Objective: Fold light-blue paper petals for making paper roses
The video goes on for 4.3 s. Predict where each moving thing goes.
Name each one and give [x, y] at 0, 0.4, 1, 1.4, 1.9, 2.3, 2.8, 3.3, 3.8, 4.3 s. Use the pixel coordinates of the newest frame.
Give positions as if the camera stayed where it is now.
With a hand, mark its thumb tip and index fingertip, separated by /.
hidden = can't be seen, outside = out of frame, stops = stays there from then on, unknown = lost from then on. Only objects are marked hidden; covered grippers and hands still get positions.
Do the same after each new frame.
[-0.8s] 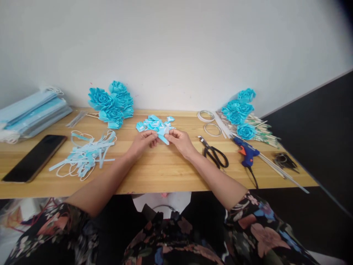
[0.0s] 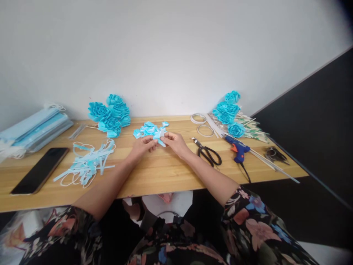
light-blue paper petal: [160, 138] [158, 137] [162, 144] [161, 146] [159, 145] [159, 145] [159, 143] stops
left hand: [159, 140]/[157, 144] [159, 140]/[156, 144] [163, 148]/[159, 152] [162, 146]/[159, 150] [161, 144]/[158, 148] [161, 143]/[159, 149] [159, 141]/[157, 147] [156, 138]/[155, 144] [156, 138]/[155, 146] [153, 135]/[157, 143]
right hand: [160, 138]/[163, 141] [162, 135]/[162, 133] [160, 142]/[158, 139] [165, 140]/[162, 141] [167, 141]/[162, 143] [166, 141]/[162, 144] [163, 136]/[163, 142] [161, 143]/[164, 144] stops

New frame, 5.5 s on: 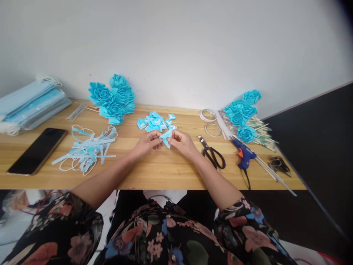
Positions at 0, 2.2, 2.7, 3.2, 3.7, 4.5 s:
light-blue paper petal: [166, 138] [168, 133] [170, 134] [170, 135] [171, 133] [171, 132]
left hand: [165, 140]/[162, 140] [167, 118]/[172, 118] [167, 133]/[165, 136] [171, 134]/[165, 137] [169, 130]/[165, 137] [166, 128]/[164, 134]
right hand: [167, 139]/[172, 141] [169, 135]/[173, 139] [169, 135]/[172, 138] [174, 131]/[174, 136] stops

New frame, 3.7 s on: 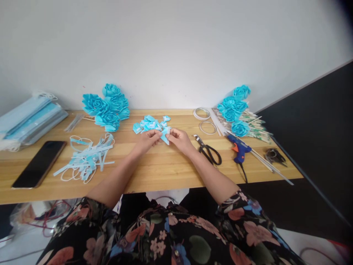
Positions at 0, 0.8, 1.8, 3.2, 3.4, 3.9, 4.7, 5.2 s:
left hand: [163, 133]/[160, 139] [160, 131]/[159, 137] [165, 136]/[162, 142] [164, 134]/[161, 140] [164, 134]/[161, 141] [165, 135]/[162, 140] [168, 139]/[163, 143] [166, 137]/[163, 141]
right hand: [166, 135]/[171, 139] [167, 135]/[171, 139] [173, 129]/[171, 129] [166, 135]/[167, 131] [166, 136]/[166, 132] [165, 136]/[169, 137] [166, 135]/[166, 135] [169, 134]/[163, 134]

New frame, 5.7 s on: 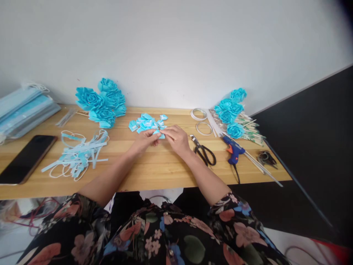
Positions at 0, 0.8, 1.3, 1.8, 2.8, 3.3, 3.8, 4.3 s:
left hand: [161, 134]/[159, 140] [162, 134]/[158, 139] [161, 133]/[157, 139] [158, 130]/[157, 134] [162, 134]/[159, 137] [161, 133]/[157, 138] [158, 133]/[158, 132] [158, 133]/[158, 134]
right hand: [166, 132]/[158, 133] [164, 131]/[165, 136] [163, 133]/[166, 137] [163, 134]/[167, 137] [164, 131]/[168, 134] stops

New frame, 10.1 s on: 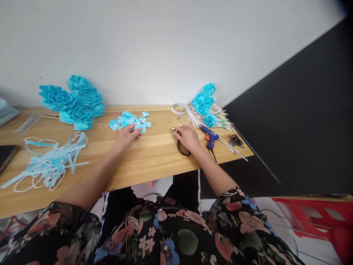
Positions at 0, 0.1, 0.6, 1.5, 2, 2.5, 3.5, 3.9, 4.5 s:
light-blue paper petal: [140, 129] [141, 129] [140, 129] [144, 132] [144, 132] [144, 132] [144, 132] [144, 131] [148, 134]
small black lighter with silver top: [176, 130] [176, 131] [175, 128] [153, 129] [149, 132] [150, 133] hidden hidden [176, 132]
right hand: [177, 133]/[177, 132] [176, 132]/[176, 130] [176, 128]/[175, 129] [155, 129]/[152, 129] [150, 131]/[146, 130] [150, 132]/[146, 131] [151, 135]/[145, 134] [151, 134]/[146, 133] [151, 133]/[147, 126]

